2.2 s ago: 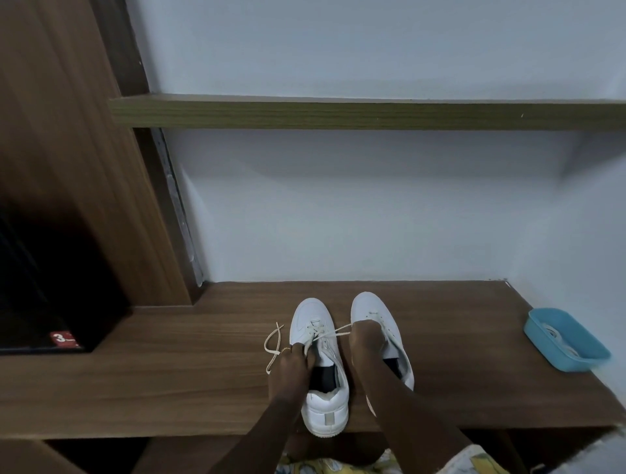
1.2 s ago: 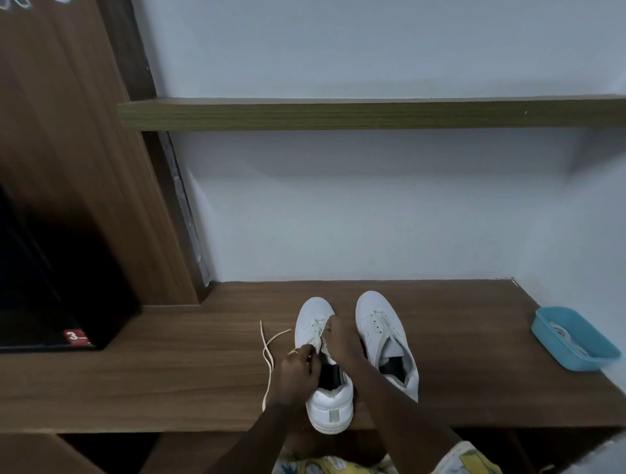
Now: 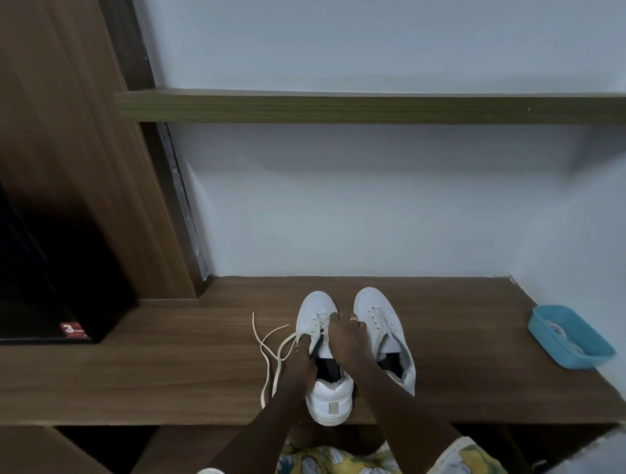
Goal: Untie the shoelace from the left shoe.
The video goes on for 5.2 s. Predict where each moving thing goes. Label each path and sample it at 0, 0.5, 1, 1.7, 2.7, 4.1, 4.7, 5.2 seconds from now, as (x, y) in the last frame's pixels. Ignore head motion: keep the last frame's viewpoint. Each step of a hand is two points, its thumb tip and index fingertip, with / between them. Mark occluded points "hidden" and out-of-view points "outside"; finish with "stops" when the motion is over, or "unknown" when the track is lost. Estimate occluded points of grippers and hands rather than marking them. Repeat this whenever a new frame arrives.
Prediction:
left hand: (310, 351)/(322, 343) (307, 353)/(316, 331) (316, 341)/(324, 332) (316, 336)/(324, 331) (313, 335)/(327, 333) (313, 339)/(317, 337) stops
right hand: (336, 337)/(338, 327) (354, 323)/(355, 314) (349, 328)/(345, 318) (340, 329)/(330, 323) (345, 328)/(332, 314) (320, 325)/(322, 328) (332, 322)/(329, 334) (324, 324)/(321, 315)

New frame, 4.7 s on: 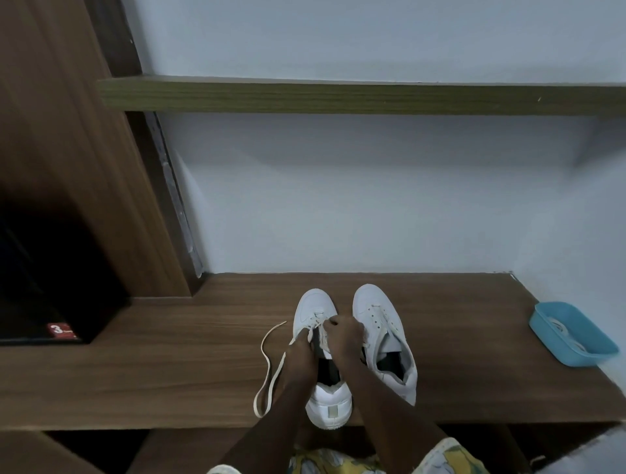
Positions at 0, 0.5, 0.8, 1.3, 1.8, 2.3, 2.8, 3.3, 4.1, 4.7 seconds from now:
right hand: (331, 322)/(328, 333) (323, 323)/(320, 314) (327, 325)/(322, 334) (346, 317)/(343, 316) (328, 320)/(328, 315) (362, 315)/(362, 309) (337, 328)/(336, 320) (341, 324)/(343, 316) (329, 325)/(328, 317) (349, 320)/(348, 317)

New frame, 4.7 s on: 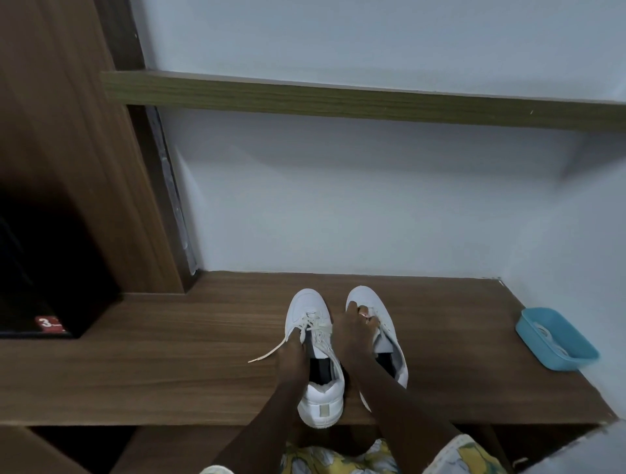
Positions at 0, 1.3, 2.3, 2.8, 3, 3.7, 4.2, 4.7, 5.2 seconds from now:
white shoelace: (315, 326) (321, 325) (327, 326) (328, 326) (332, 326) (335, 326) (332, 326) stops
left hand: (301, 334)/(305, 331) (300, 336)/(305, 329) (301, 334)/(304, 323) (306, 335)/(312, 319) (308, 339)/(312, 321) (311, 326)/(312, 328) (301, 324)/(305, 327) (313, 327)/(318, 316) (297, 318)/(295, 316)
right hand: (343, 321)/(342, 317) (337, 347)/(345, 340) (360, 318)/(357, 321) (328, 348)/(335, 340) (316, 343)/(327, 355) (336, 348)/(334, 342) (336, 341)/(335, 337) (335, 340)/(333, 338) (336, 342)/(333, 341)

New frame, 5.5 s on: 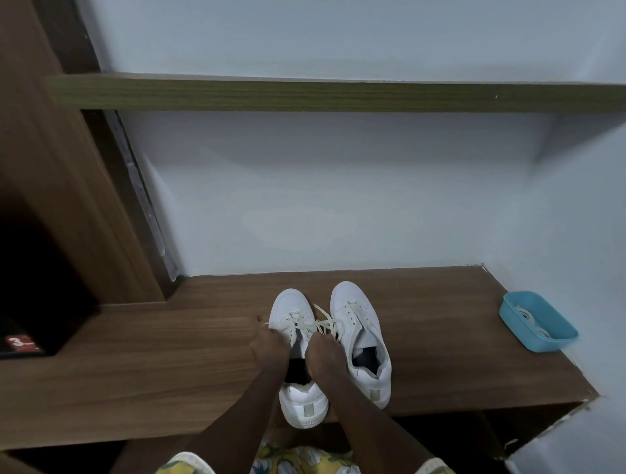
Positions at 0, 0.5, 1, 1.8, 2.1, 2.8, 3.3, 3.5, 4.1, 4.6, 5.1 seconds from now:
white shoelace: (307, 326) (309, 326) (298, 326) (305, 325) (304, 325) (300, 325) (301, 327) (299, 327) (293, 327) (290, 327) (301, 328)
left hand: (270, 332)/(260, 322) (286, 324)/(287, 331) (257, 333)/(257, 332) (286, 353)/(289, 347) (285, 324)/(286, 323) (277, 331)/(275, 321) (282, 325)/(282, 329) (278, 328)/(278, 331) (258, 339)/(259, 334) (262, 336)/(252, 321) (297, 328)/(299, 325)

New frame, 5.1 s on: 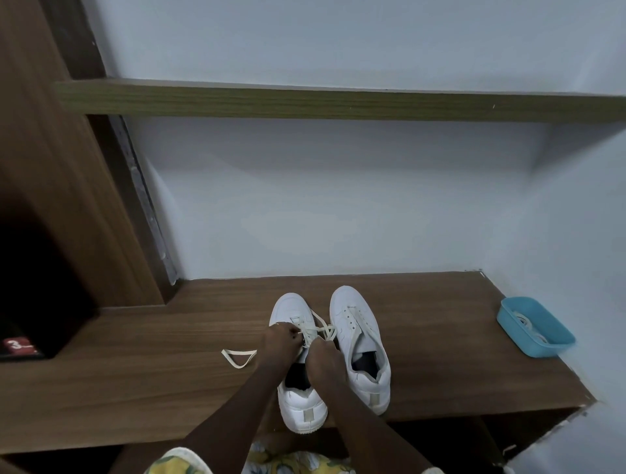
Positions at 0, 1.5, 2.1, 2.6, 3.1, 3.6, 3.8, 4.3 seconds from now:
left hand: (297, 332)/(299, 329) (291, 328)/(291, 339) (256, 340)/(259, 338) (295, 327)/(295, 322) (286, 325)/(284, 331) (284, 325)/(284, 322) (294, 345)/(297, 347) (294, 321)/(294, 321)
right hand: (317, 346)/(315, 346) (321, 345)/(317, 346) (320, 348)/(316, 349) (319, 346)/(317, 346) (320, 347)/(317, 347) (315, 345)/(315, 326) (314, 344)/(314, 330) (315, 346)/(318, 316)

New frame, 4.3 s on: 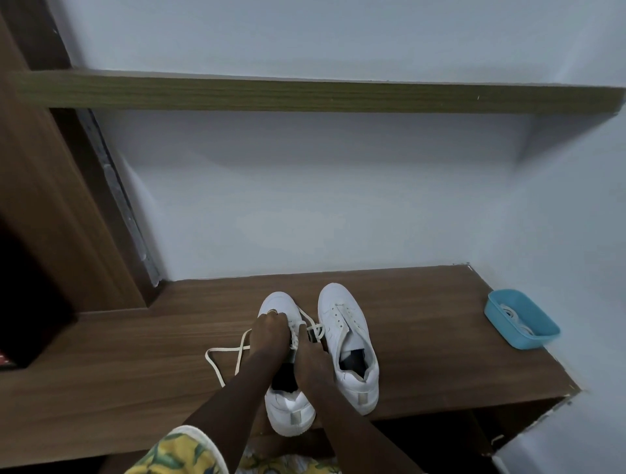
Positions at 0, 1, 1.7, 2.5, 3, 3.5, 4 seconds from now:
white shoelace: (291, 328) (277, 326) (284, 327) (268, 326) (289, 326) (265, 328) (286, 326)
left hand: (281, 321)/(281, 321) (264, 320)/(263, 323) (268, 358)/(274, 349) (246, 331)/(251, 327) (282, 319)/(279, 324) (241, 340)/(243, 334) (283, 318)/(281, 317)
right hand: (302, 346)/(305, 316) (304, 347)/(303, 333) (306, 347)/(305, 331) (307, 347)/(306, 333) (305, 344)/(305, 332) (305, 347)/(305, 331) (304, 346)/(307, 327)

